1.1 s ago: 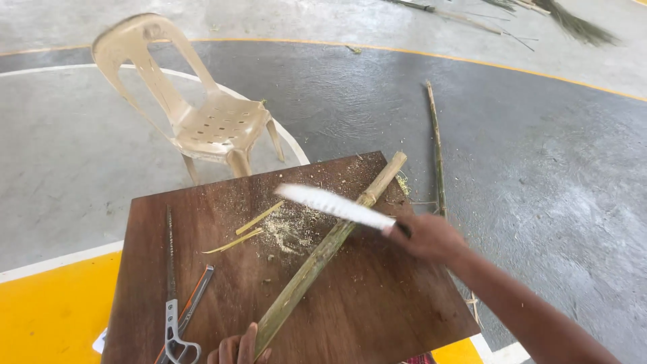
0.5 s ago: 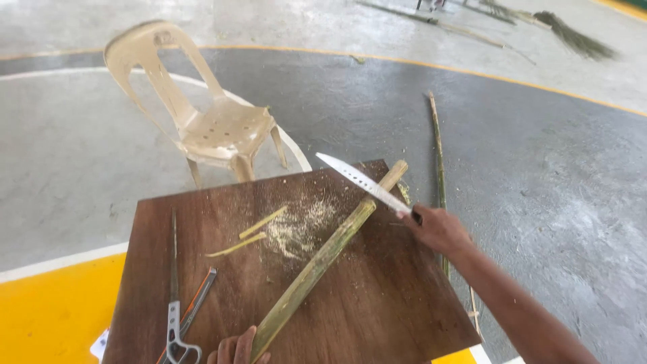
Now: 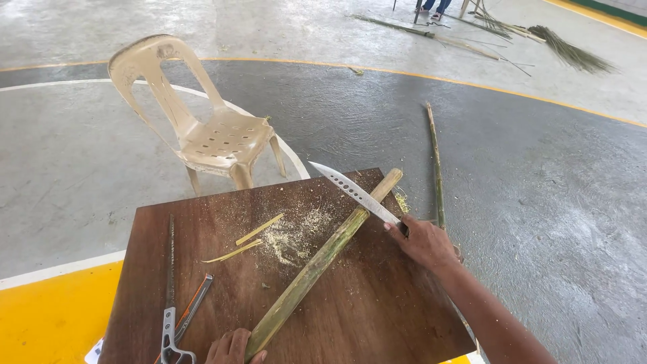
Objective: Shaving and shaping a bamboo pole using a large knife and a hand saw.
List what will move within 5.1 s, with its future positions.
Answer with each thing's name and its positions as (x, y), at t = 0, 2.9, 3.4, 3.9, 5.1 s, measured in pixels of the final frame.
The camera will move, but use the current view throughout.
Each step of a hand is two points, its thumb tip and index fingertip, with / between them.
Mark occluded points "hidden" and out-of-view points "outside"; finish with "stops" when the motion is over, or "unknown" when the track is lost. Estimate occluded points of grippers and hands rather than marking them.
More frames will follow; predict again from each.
large knife with perforated blade: (364, 199) (371, 203) (370, 204) (369, 205) (343, 239)
right hand: (387, 227)/(402, 232) (393, 244)/(408, 228) (392, 245)/(408, 228) (390, 245)/(407, 226) (386, 245)/(398, 248)

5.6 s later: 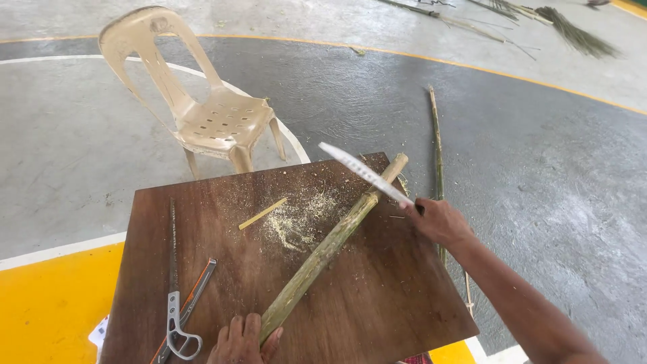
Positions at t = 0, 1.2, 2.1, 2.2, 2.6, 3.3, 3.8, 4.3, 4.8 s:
large knife with perforated blade: (372, 178) (355, 209) (351, 230) (357, 225) (389, 191) (363, 200) (367, 210) (371, 221) (414, 185)
thick green bamboo pole: (308, 271) (313, 278) (310, 277) (313, 278) (314, 271) (316, 278) (311, 285) (313, 283) (297, 274)
left hand: (274, 330)/(256, 323) (280, 341)/(259, 322) (281, 337)/(262, 319) (281, 338)/(261, 319) (279, 336)/(260, 324) (288, 342)/(268, 325) (273, 331)/(263, 328) (279, 340)/(260, 323) (272, 329)/(250, 312)
right hand: (397, 216)/(409, 221) (396, 231)/(402, 227) (401, 245)/(409, 243) (405, 239)/(414, 237) (422, 232)/(430, 236) (400, 237)/(410, 233) (407, 231)/(416, 229) (420, 230)/(427, 234) (450, 217)/(453, 220)

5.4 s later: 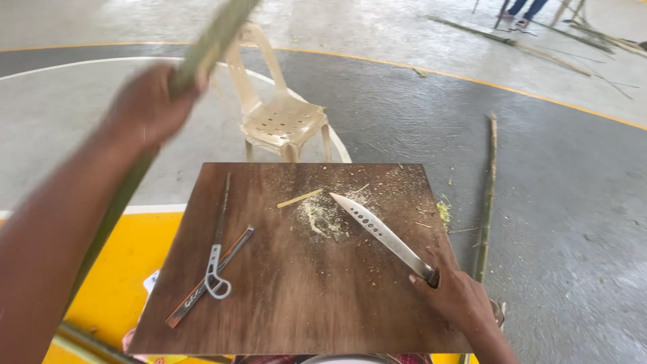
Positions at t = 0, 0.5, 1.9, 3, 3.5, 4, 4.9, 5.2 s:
large knife with perforated blade: (384, 235) (378, 238) (432, 206) (415, 204) (408, 205) (379, 200) (337, 230) (328, 240)
thick green bamboo pole: (167, 111) (171, 47) (217, 159) (292, 260) (289, 259) (318, 255) (332, 248) (332, 250)
left hand: (209, 78)/(183, 94) outside (260, 143)/(241, 142) (362, 248)/(375, 247) (272, 290)/(271, 258) (307, 284)/(304, 255) (303, 289)/(317, 259) (302, 289)/(318, 259)
right hand: (413, 277)/(434, 246) (403, 282)/(428, 248) (436, 254)/(454, 240) (431, 246)/(447, 250) (425, 256)/(446, 229) (406, 234)/(424, 238) (383, 241)/(401, 244) (374, 249)/(393, 247)

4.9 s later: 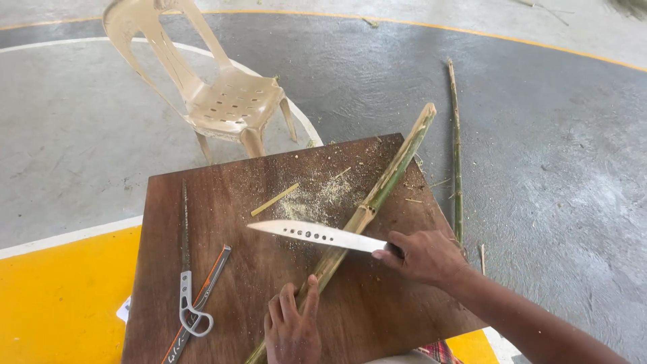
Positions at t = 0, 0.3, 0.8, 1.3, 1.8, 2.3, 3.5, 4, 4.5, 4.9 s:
large knife with perforated blade: (329, 237) (321, 250) (368, 179) (330, 241) (369, 184) (333, 228) (336, 216) (363, 168) (343, 179) (343, 182)
thick green bamboo pole: (329, 261) (330, 263) (330, 259) (333, 261) (333, 260) (324, 259) (317, 260) (314, 258) (306, 257) (303, 263)
left hand: (303, 309)/(313, 273) (302, 309)/(314, 273) (303, 310)/(315, 277) (306, 309)/(315, 276) (317, 306)/(311, 274) (311, 301)/(297, 272) (302, 292)/(287, 271) (308, 293)/(285, 280) (298, 287)/(278, 275) (306, 299)/(277, 288)
right hand: (383, 242)/(400, 239) (375, 252)/(392, 244) (396, 218)/(412, 217) (388, 247)/(400, 240) (400, 224)/(413, 224) (380, 246)/(397, 240) (377, 236)/(389, 227) (388, 207)/(401, 204) (377, 205)/(391, 197) (377, 216)/(394, 205)

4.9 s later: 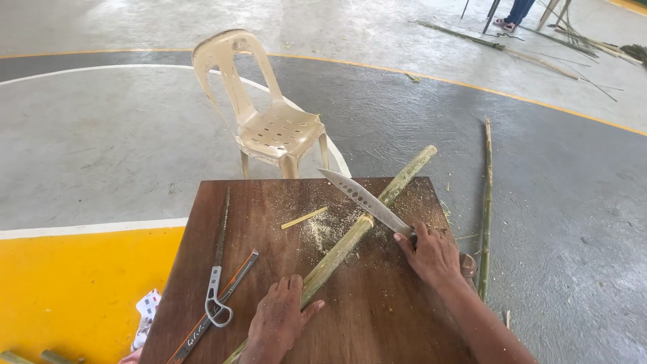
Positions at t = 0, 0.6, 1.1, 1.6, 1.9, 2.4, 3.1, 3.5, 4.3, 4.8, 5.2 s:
large knife with perforated blade: (369, 203) (364, 200) (346, 219) (346, 221) (331, 240) (370, 194) (360, 197) (355, 202) (360, 184) (356, 199) (345, 212)
left hand: (323, 303)/(298, 290) (325, 305)/(302, 297) (326, 303)/(299, 297) (324, 300)/(300, 294) (324, 303)/(301, 294) (324, 306)/(301, 298) (313, 292)/(296, 290) stops
right hand: (398, 239)/(415, 231) (392, 238)/(405, 241) (384, 238)/(400, 239) (384, 249)/(398, 246) (379, 252)/(393, 249) (393, 229)/(409, 224) (389, 219)/(409, 230) (385, 225)/(401, 233) (386, 210)/(404, 223) (379, 229)/(397, 237) (380, 237)/(394, 239)

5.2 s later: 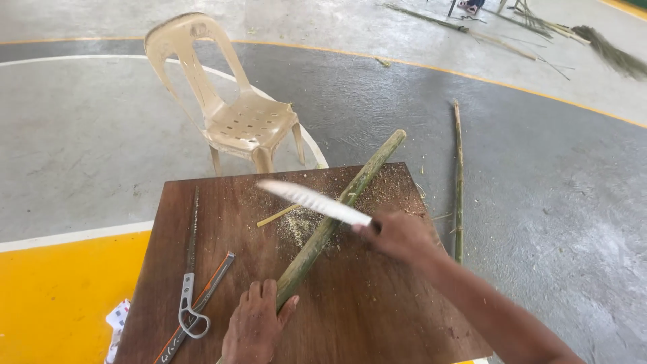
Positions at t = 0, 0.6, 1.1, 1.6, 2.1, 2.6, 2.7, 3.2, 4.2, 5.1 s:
large knife with perforated blade: (323, 205) (333, 195) (340, 189) (306, 219) (317, 208) (295, 250) (302, 237) (339, 186) (339, 178) (313, 208)
left hand: (295, 296)/(271, 294) (292, 295)/(268, 291) (293, 299)/(268, 296) (292, 298)/(271, 285) (290, 294)/(270, 281) (287, 301)/(270, 278) (288, 302)/(270, 280) (291, 303)/(272, 282) (290, 305)/(271, 274) (287, 306)/(273, 274)
right hand: (360, 230)/(374, 231) (362, 227)/(377, 234) (361, 222)/(381, 230) (349, 239)/(371, 247) (355, 231)/(369, 231) (343, 261)/(355, 251) (348, 257)/(359, 244) (358, 222)/(377, 230) (361, 206)/(378, 217) (344, 234)/(361, 236)

